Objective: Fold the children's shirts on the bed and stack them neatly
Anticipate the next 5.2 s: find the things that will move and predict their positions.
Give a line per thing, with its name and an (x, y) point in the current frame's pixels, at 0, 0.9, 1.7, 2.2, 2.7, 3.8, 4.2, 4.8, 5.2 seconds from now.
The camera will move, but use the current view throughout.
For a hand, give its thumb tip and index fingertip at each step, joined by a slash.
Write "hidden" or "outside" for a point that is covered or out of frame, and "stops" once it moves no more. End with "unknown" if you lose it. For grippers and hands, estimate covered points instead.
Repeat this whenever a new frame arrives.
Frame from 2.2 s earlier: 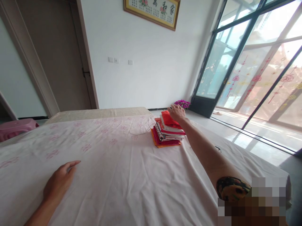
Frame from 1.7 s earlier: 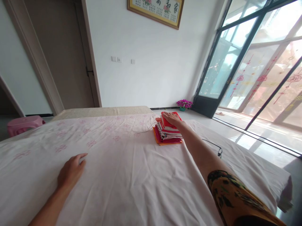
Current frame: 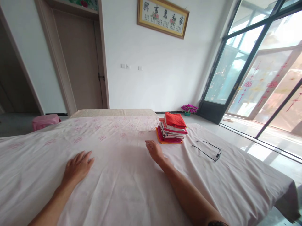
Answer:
bright red shirt: (175, 120) (165, 117) (120, 151) (117, 156) (112, 149) (43, 148) (14, 148) stops
white shirt with lime-green trim: hidden hidden (172, 122) (172, 122) (172, 122) (172, 122) (170, 121) (134, 128) (113, 162)
left hand: (91, 159)/(91, 152) (91, 159)/(90, 153) (112, 159)/(112, 155) (89, 150)/(84, 147) (75, 146)/(71, 141) unknown
right hand: (147, 144)/(145, 142) (165, 117)/(163, 118) (130, 155)/(130, 153) (126, 158)/(125, 151) (145, 130)/(146, 132) (144, 137)/(141, 135) (167, 124)/(169, 121) (143, 122)/(139, 125) (127, 159)/(117, 156)

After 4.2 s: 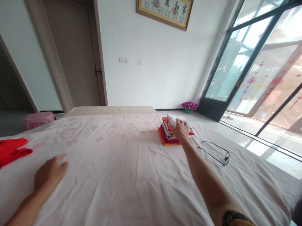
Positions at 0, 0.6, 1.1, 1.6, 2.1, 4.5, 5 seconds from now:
white shirt with lime-green trim: (176, 121) (136, 131) (112, 169) (115, 161) (113, 158) hidden (10, 147)
white shirt with coral trim: hidden (177, 124) (177, 124) (177, 124) (177, 124) (179, 122) (135, 138)
left hand: (65, 161)/(64, 156) (68, 162)/(71, 156) (67, 161)/(71, 157) (68, 160)/(73, 155) (104, 155)/(107, 151) unknown
right hand: (171, 124)/(174, 121) (146, 124)/(141, 127) (128, 166)/(117, 163) (136, 141)/(136, 137) (113, 170)/(109, 172) (175, 126)/(175, 125) (145, 125)/(144, 128)

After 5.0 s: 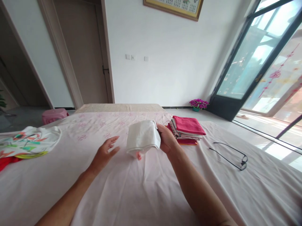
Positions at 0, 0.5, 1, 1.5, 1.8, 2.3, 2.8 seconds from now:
white shirt with coral trim: (143, 137) (125, 167) (126, 165) (109, 142) (116, 160) (82, 155) (29, 147)
crimson dotted shirt: (188, 125) (188, 125) (188, 125) (188, 125) (188, 125) (192, 125) (174, 123)
left hand: (118, 146)/(117, 139) (117, 148)/(114, 152) (116, 151)/(115, 153) (87, 134)/(90, 132) (104, 155)/(103, 144) unknown
right hand: (153, 123)/(152, 126) (137, 151)/(136, 141) (146, 134)/(148, 130) (145, 139)/(142, 140) (145, 140)/(140, 140) (172, 123)/(172, 119) (178, 119)/(176, 120)

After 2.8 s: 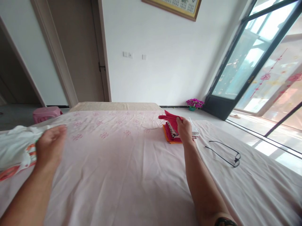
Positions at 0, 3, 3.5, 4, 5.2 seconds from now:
crimson dotted shirt: (173, 122) (125, 154) (74, 157) (18, 160) (18, 160)
white shirt with red and black print: hidden (182, 124) (185, 123) (165, 123) (134, 150)
left hand: (78, 130)/(75, 127) (123, 152)/(123, 153) unknown
right hand: (177, 118)/(174, 119) (136, 139)/(131, 139) (172, 127)/(176, 122) (172, 116)/(168, 119) (149, 132)/(148, 130)

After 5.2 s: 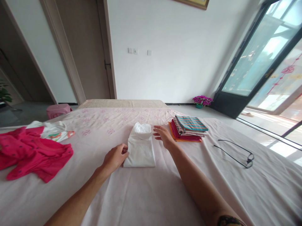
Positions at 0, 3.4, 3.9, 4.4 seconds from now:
white shirt with red and black print: (140, 146) (33, 150) stops
teal and brown striped shirt: (191, 124) (170, 126) (132, 150) (130, 147)
left hand: (128, 153)/(128, 151) (85, 130)/(85, 128) (133, 142)/(136, 140) unknown
right hand: (155, 130)/(154, 127) (176, 116)/(176, 123) (145, 128)/(138, 131) (146, 137)/(144, 132)

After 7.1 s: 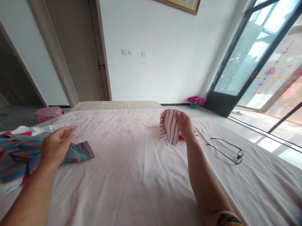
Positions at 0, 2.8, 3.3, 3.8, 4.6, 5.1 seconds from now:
white shirt with thin red stripes: (170, 126) hidden hidden (19, 155) stops
pale pink printed shirt: hidden (187, 127) (181, 123) (134, 130) (142, 135) (137, 137)
right hand: (176, 112)/(173, 117) (166, 128)/(167, 121) (178, 127)/(179, 127) (150, 131)/(146, 128) (159, 125)/(159, 122) (151, 143)/(145, 139)

